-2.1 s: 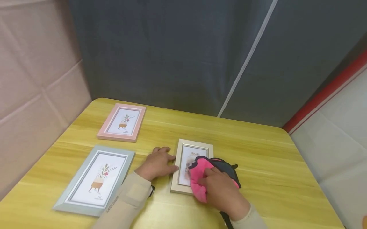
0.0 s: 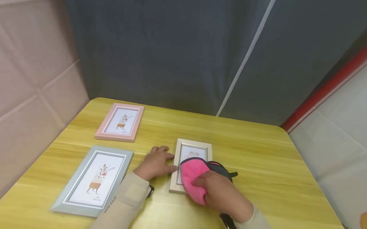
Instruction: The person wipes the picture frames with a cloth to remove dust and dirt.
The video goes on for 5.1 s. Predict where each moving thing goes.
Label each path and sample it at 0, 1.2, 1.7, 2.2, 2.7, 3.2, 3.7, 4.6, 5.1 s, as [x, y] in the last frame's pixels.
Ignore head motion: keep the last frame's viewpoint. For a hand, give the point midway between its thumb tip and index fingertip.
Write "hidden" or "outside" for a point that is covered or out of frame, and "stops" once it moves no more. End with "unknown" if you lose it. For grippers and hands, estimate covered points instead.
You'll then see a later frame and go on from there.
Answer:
pink and dark gray cleaning cloth: [204, 179] [208, 181] [193, 179] [198, 181] [205, 179] [252, 155] [258, 160] stops
cream picture frame: [192, 167] [192, 167] [192, 167] [192, 167] [192, 167] [192, 167] [192, 167] [200, 151] [210, 132]
right hand: [197, 191] [197, 195] [182, 190] [188, 196] [202, 192] [257, 156] [248, 165] stops

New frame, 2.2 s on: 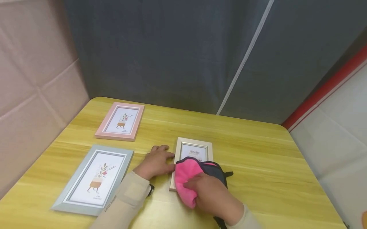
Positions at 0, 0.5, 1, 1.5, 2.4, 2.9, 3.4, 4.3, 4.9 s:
pink and dark gray cleaning cloth: [198, 179] [205, 178] [253, 154] [258, 158] stops
cream picture frame: [192, 165] [192, 165] [192, 165] [192, 165] [200, 149] [211, 131] stops
light blue picture frame: [97, 179] [97, 179] [97, 179] [97, 179] [97, 179] [97, 179] [97, 179] [97, 180] [124, 185]
right hand: [188, 195] [202, 191] [258, 155] [249, 164] stops

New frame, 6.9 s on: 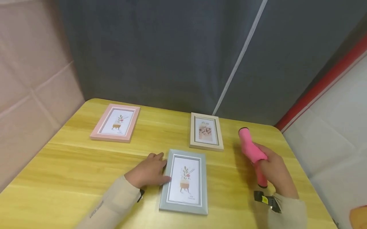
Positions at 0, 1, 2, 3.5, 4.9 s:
pink and dark gray cleaning cloth: [253, 153] [204, 166] [204, 188] [201, 181] [206, 162]
right hand: [254, 151] [196, 176] [195, 207] [200, 196] [198, 172]

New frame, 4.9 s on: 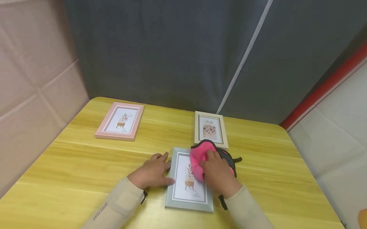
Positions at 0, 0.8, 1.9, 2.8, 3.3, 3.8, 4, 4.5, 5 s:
pink and dark gray cleaning cloth: [210, 162] [211, 159] [209, 191] [208, 160] [215, 155] [214, 158] [213, 158] [207, 158] [196, 156]
left hand: [172, 173] [173, 173] [173, 173] [173, 173] [173, 173] [171, 184] unknown
right hand: [202, 171] [202, 167] [201, 212] [201, 167] [211, 162] [206, 167] [202, 168] [196, 168] [185, 172]

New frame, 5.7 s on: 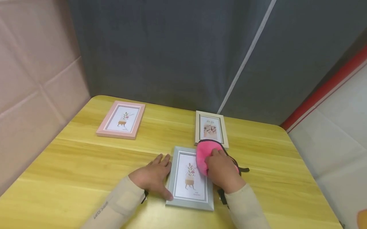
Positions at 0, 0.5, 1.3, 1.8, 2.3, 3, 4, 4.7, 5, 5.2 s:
pink and dark gray cleaning cloth: [216, 160] [212, 159] [198, 155] [198, 156] [207, 156] [211, 158] [197, 156] [195, 166] [191, 180] [191, 185]
right hand: [208, 170] [202, 169] [186, 171] [185, 172] [201, 165] [201, 169] [185, 169] [187, 174] [180, 191] [176, 201]

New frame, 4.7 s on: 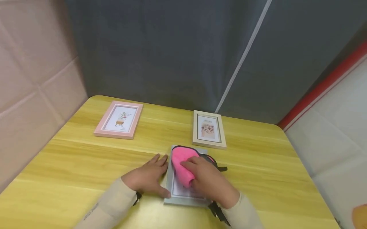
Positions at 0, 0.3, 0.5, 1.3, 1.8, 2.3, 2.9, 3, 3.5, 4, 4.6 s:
pink and dark gray cleaning cloth: [192, 165] [189, 179] [188, 184] [189, 165] [189, 159] [188, 171] [188, 186] [188, 184] [189, 166] [189, 159] [187, 182]
right hand: [185, 173] [178, 190] [173, 200] [173, 174] [173, 164] [180, 185] [171, 204] [172, 202] [172, 176] [173, 164] [172, 197]

